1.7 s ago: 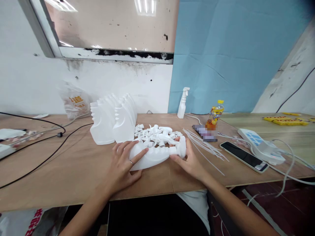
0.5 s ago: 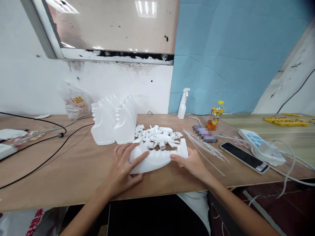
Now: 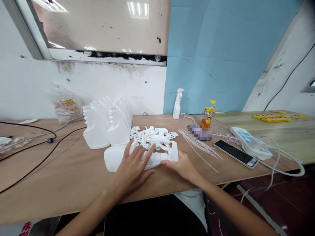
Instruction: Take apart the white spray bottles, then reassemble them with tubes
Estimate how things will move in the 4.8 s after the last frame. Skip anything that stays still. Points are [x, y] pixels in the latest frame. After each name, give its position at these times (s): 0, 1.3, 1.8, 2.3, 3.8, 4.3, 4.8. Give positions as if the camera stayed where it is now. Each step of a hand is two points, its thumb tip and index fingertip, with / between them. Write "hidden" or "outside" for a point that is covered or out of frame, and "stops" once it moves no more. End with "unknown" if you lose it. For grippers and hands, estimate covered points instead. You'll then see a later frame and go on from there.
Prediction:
white spray bottle with trigger: [140, 158] [157, 153] [162, 144] [183, 104] hidden [171, 107] [171, 107]
white trigger spray head: hidden hidden hidden hidden [151, 163] [156, 167] [158, 168]
left hand: [151, 165]/[154, 145] [143, 164]/[145, 143] [151, 168]/[152, 156] [146, 165]/[146, 150] [151, 167]/[148, 168] [151, 167]/[150, 169] [154, 172]/[152, 171]
right hand: [162, 160]/[163, 149] [180, 147]/[179, 143] [164, 158]/[165, 145] [179, 118]/[185, 109] unknown

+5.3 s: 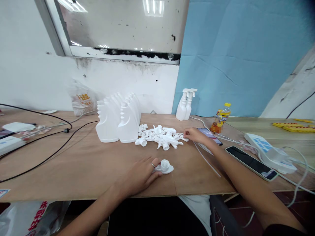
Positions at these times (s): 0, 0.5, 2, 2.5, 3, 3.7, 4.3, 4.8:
thin white dip tube: hidden hidden hidden hidden hidden [202, 152] [183, 141] [190, 140]
left hand: [161, 172]/[159, 169] [162, 172]/[160, 169] [161, 171]/[164, 166] [161, 173]/[167, 165] [159, 172]/[164, 166] [156, 174]/[164, 163] [159, 172]/[163, 164] [164, 177]/[170, 160]
right hand: [185, 137]/[184, 138] [184, 133]/[182, 135] [166, 174]/[163, 164] [166, 174]/[163, 166] [166, 173]/[162, 163] [207, 156]/[205, 158] [176, 157]/[175, 160] [173, 163]/[171, 165]

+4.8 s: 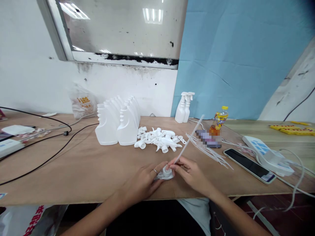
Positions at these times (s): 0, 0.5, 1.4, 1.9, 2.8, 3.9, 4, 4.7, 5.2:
white plastic bottle body: [127, 129] [127, 129] [127, 129] [127, 129] [127, 129] [128, 130] [128, 131] [92, 120] [130, 136]
white trigger spray head: [166, 173] [165, 173] [165, 173] [165, 173] [164, 173] [233, 135] [229, 136] [224, 137] [243, 137]
thin white dip tube: [188, 142] [189, 141] [191, 148] [192, 145] [155, 139] [179, 131] [178, 132] [191, 139] [195, 143]
left hand: [163, 180]/[169, 163] [163, 180]/[170, 163] [164, 181]/[170, 165] [163, 181]/[169, 164] [161, 180]/[168, 168] [135, 124]/[119, 116] [136, 126]/[122, 118] [83, 118]/[78, 111] [132, 149]/[128, 127]
right hand: [171, 165]/[170, 167] [171, 163]/[170, 167] [172, 166]/[169, 168] [171, 165]/[169, 168] [163, 166]/[169, 172] [224, 139]/[223, 135] [221, 139]/[220, 135] [217, 141]/[216, 139] [237, 143]/[236, 138]

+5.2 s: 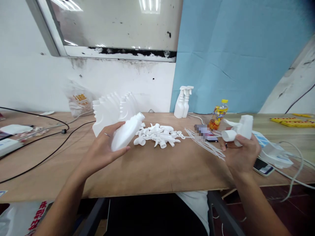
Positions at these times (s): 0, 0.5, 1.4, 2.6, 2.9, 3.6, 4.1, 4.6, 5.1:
white plastic bottle body: [127, 132] [136, 147] [142, 151] [142, 154] [144, 155] [144, 155] [142, 154] [141, 157] [141, 158]
white trigger spray head: [241, 130] [225, 131] [206, 135] [184, 149] [187, 148] [186, 149] [185, 151] [186, 155] [184, 153]
thin white dip tube: [192, 138] [185, 143] [178, 145] hidden hidden hidden hidden hidden hidden
left hand: [128, 146]/[123, 123] [143, 155]/[149, 138] [144, 159]/[155, 143] [149, 164]/[161, 148] [152, 164]/[162, 147] [152, 166]/[162, 148] [149, 164]/[161, 148] [149, 167]/[161, 151] [149, 166]/[160, 151]
right hand: [235, 136]/[234, 132] [221, 136]/[221, 133] [203, 139]/[201, 136] [178, 155]/[177, 144] [179, 150]/[181, 142] [176, 154]/[179, 143] [175, 160]/[177, 147] [173, 164]/[175, 154] [173, 153]/[175, 156]

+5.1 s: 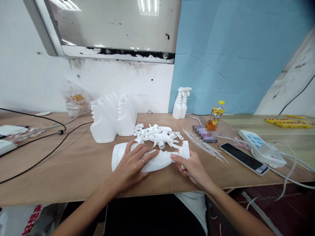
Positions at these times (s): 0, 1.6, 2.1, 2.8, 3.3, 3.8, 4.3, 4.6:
white plastic bottle body: [140, 159] [113, 161] [113, 161] [120, 159] [121, 157] [122, 157] [122, 157] [124, 161]
white trigger spray head: [183, 153] [157, 148] [158, 149] [164, 150] [163, 149] [164, 149] [164, 149] [163, 157]
left hand: [148, 167]/[159, 152] [153, 158]/[161, 149] [154, 159]/[160, 148] [152, 158]/[154, 148] [150, 156]/[153, 145] [151, 156]/[153, 146] [151, 157]/[153, 145] [152, 163]/[151, 150]

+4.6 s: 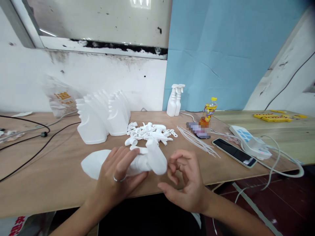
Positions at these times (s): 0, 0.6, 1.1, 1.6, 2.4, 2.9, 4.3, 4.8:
white plastic bottle body: [111, 165] hidden [152, 114] [168, 108] [165, 107] stops
white trigger spray head: [155, 158] [190, 119] [199, 80] [174, 89] [169, 89] [166, 89] stops
white trigger spray head: hidden hidden hidden [131, 141] [135, 156] [146, 163] [153, 167] [154, 167]
left hand: [144, 164]/[141, 151] [143, 163]/[147, 146] [145, 158]/[147, 141] [140, 157]/[138, 143] [136, 169]/[136, 162] [146, 172]/[145, 163] [153, 172]/[153, 160] [154, 173]/[153, 168]
right hand: [161, 184]/[168, 159] [197, 129]/[196, 118] [163, 124]/[171, 108] [170, 116]/[175, 110] [170, 119]/[170, 116] unknown

